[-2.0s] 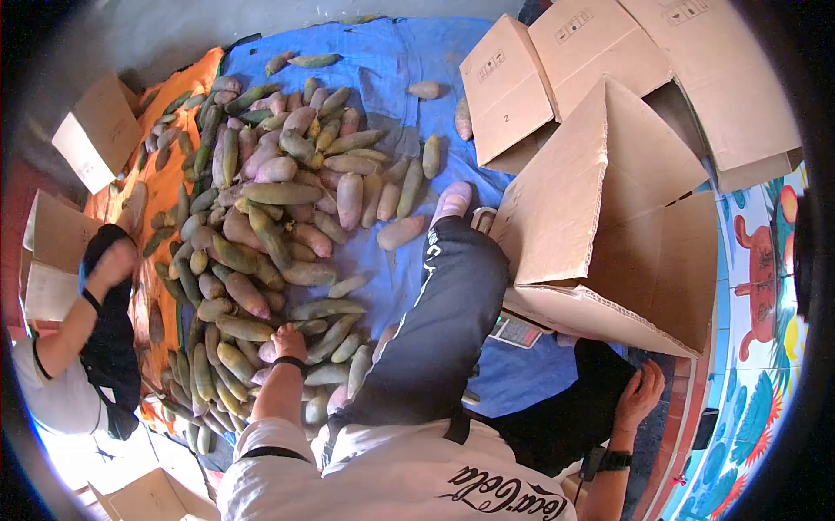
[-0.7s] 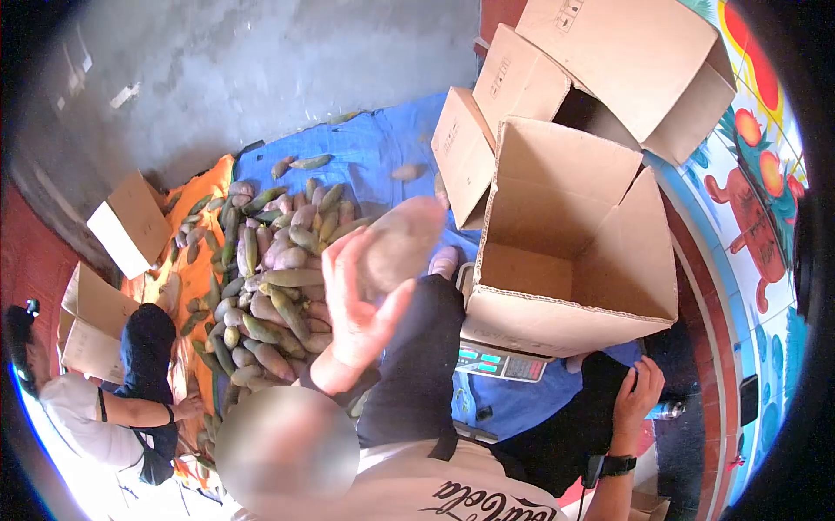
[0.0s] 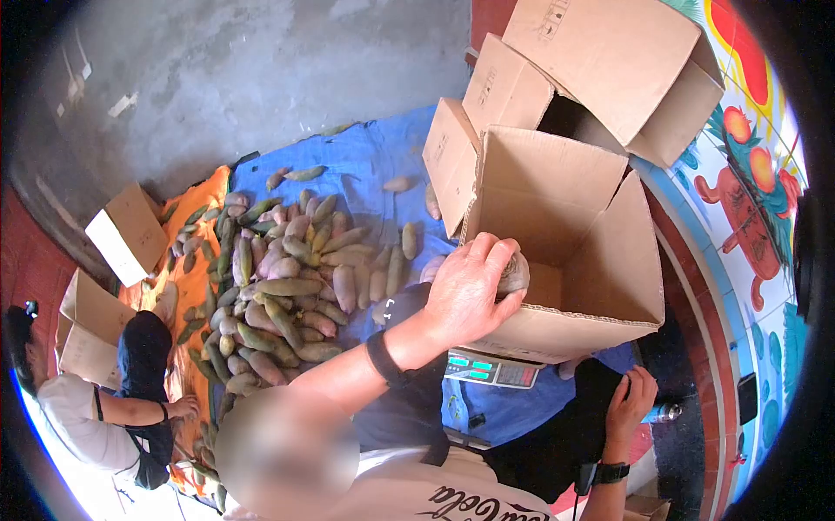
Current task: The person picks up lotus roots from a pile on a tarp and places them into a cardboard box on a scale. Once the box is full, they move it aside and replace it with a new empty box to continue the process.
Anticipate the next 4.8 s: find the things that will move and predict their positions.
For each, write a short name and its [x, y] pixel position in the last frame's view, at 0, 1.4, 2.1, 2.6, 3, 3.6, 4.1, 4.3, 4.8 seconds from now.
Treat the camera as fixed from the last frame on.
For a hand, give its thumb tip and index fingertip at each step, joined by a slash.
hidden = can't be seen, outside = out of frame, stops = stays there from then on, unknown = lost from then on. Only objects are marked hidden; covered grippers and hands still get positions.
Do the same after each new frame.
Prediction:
pale purple oblong root: [285, 436] [285, 436] [285, 436] [295, 436] [317, 392] [406, 234] [486, 280] [484, 281] hidden
left hand: [517, 292]/[512, 247] [342, 316]/[339, 304] [320, 432]/[314, 423] [320, 434]/[316, 425] [326, 399]/[310, 383] [414, 262]/[382, 213] [512, 291]/[507, 252] [507, 287]/[502, 254] [497, 294]/[506, 256]

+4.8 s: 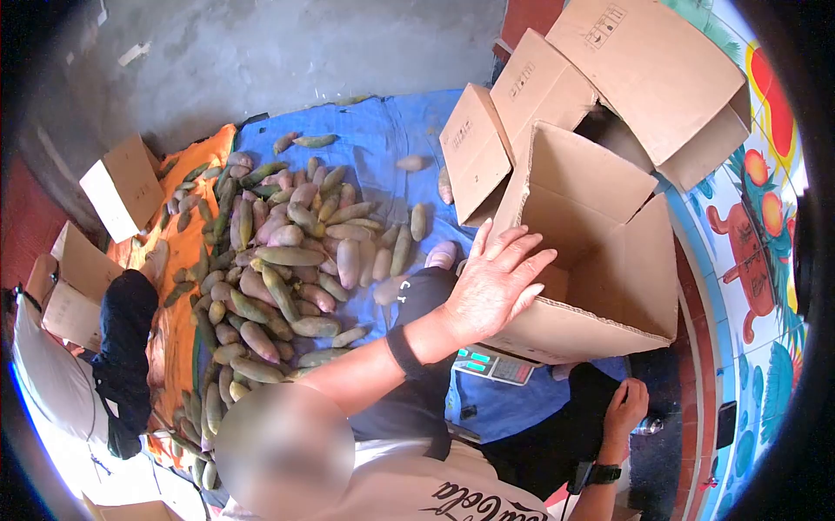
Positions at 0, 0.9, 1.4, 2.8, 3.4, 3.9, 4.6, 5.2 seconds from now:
olive-green long root: [258, 370] [258, 370] [258, 370] [266, 376] [294, 349] [488, 209] hidden hidden
left hand: [537, 290]/[551, 253] [297, 404]/[292, 405] [310, 429]/[308, 423] [255, 375]/[245, 360] [288, 345]/[286, 333] [454, 239]/[455, 192] [535, 277]/[551, 260] [396, 274]/[398, 261]

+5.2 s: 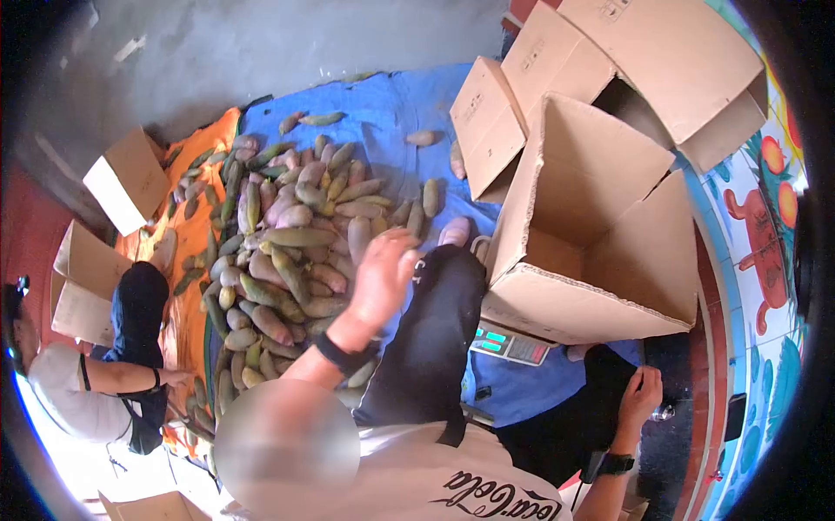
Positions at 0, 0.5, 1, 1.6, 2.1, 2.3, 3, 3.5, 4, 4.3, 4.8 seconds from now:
plump purple root: hidden hidden hidden hidden hidden hidden hidden hidden [341, 341] [357, 255] [576, 223]
left hand: [410, 254]/[411, 240] [336, 407]/[333, 407] [351, 434]/[340, 420] [351, 427]/[352, 413] [366, 422]/[365, 406] [365, 422]/[362, 411] [372, 422]/[363, 409] [365, 415]/[356, 411] [341, 343]/[322, 327] [348, 268]/[326, 245] [560, 256]/[548, 186]
right hand: [641, 371]/[641, 371] [636, 362]/[638, 362] [634, 356]/[634, 355] [634, 357]/[635, 357] [637, 362]/[638, 363] [638, 363]/[639, 364] [637, 365]/[638, 366] [637, 365]/[638, 367] [640, 367]/[639, 369] [642, 369]/[641, 370] [644, 375]/[643, 375]

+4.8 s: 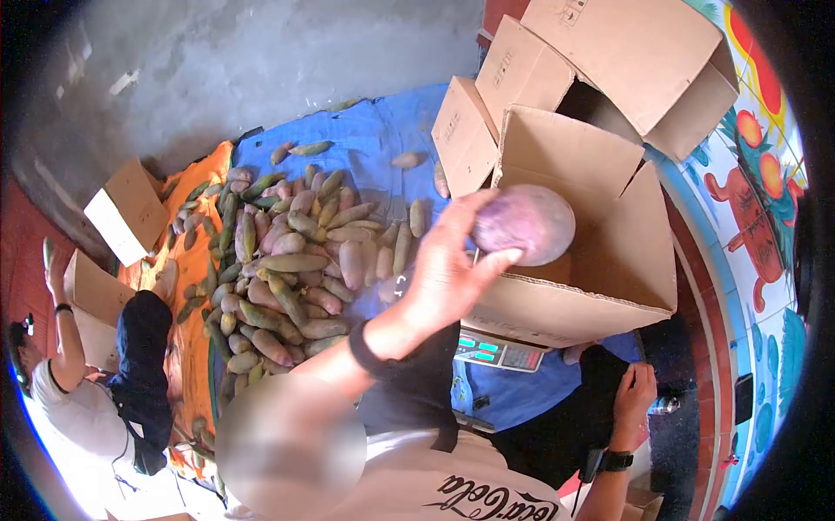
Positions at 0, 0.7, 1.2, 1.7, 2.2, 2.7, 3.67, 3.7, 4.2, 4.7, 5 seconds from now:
yellow-green long root: [332, 344] [332, 344] [332, 344] [332, 344] [332, 344] [332, 351] [327, 307] [329, 299] [430, 165] hidden hidden
left hand: [514, 256]/[494, 193] [534, 269]/[535, 247] [486, 271]/[484, 232] [316, 307]/[316, 308] [350, 356]/[345, 340] [352, 356]/[350, 355] [310, 294]/[317, 305] [308, 288]/[317, 299] [326, 204]/[355, 229] [534, 258]/[535, 249] [529, 284]/[533, 271]

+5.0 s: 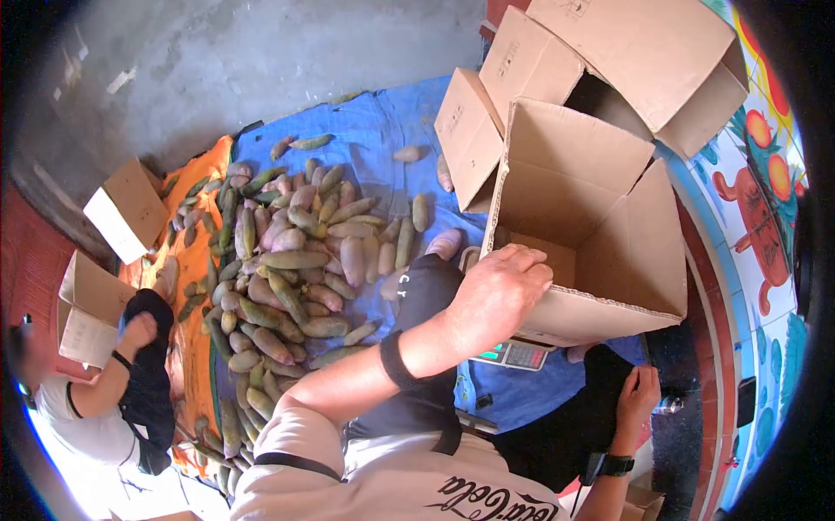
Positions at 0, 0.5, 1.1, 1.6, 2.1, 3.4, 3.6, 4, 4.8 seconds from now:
thick brownish-green root: [324, 327] [324, 327] [324, 327] [324, 327] [324, 327] [321, 335] [321, 342] [333, 338] [483, 187]
left hand: [538, 289]/[543, 275] [443, 272]/[446, 247] [338, 357]/[334, 355] [349, 385]/[342, 370] [345, 379]/[342, 370] [343, 337]/[343, 332] [338, 345]/[337, 335] [344, 340]/[325, 324] [458, 220]/[422, 156]
right hand: [637, 369]/[637, 371] [635, 366]/[635, 369] [635, 365]/[635, 368] [634, 364]/[634, 366] [631, 362]/[632, 365] [629, 360]/[632, 355] [630, 356]/[631, 353] [631, 361]/[631, 363] [632, 367]/[634, 369]

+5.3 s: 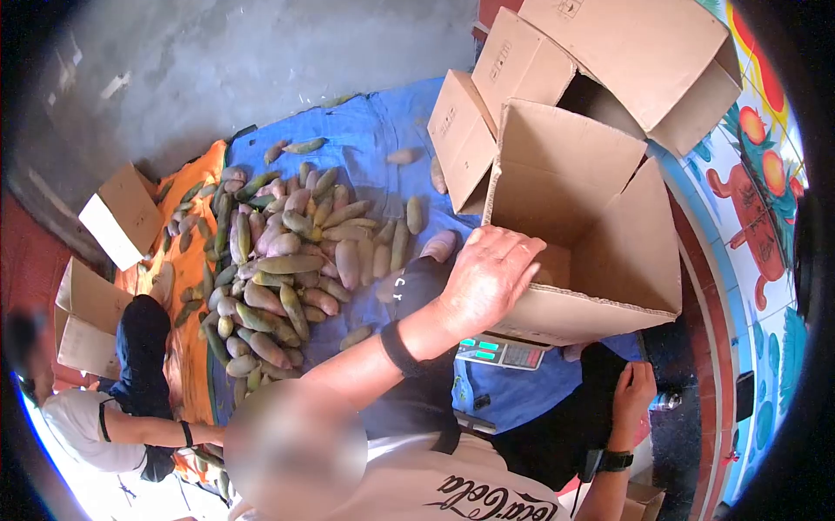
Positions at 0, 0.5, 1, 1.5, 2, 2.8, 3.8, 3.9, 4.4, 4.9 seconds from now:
thick brownish-green root: [529, 242] [560, 277] [560, 277] [560, 277] [560, 277] [560, 277] [560, 277] [560, 277] hidden hidden
reddish-pink oblong root: [269, 350] [269, 350] [269, 350] [270, 352] [284, 369] [318, 360] [530, 254] [524, 253] hidden hidden
left hand: [528, 271]/[535, 248] [421, 267]/[416, 243] [295, 345]/[285, 341] [274, 351]/[252, 331] [278, 365]/[260, 352] [323, 370]/[300, 355] [527, 282]/[537, 227] [520, 277]/[530, 238] [474, 292]/[477, 250] [324, 333]/[321, 331]

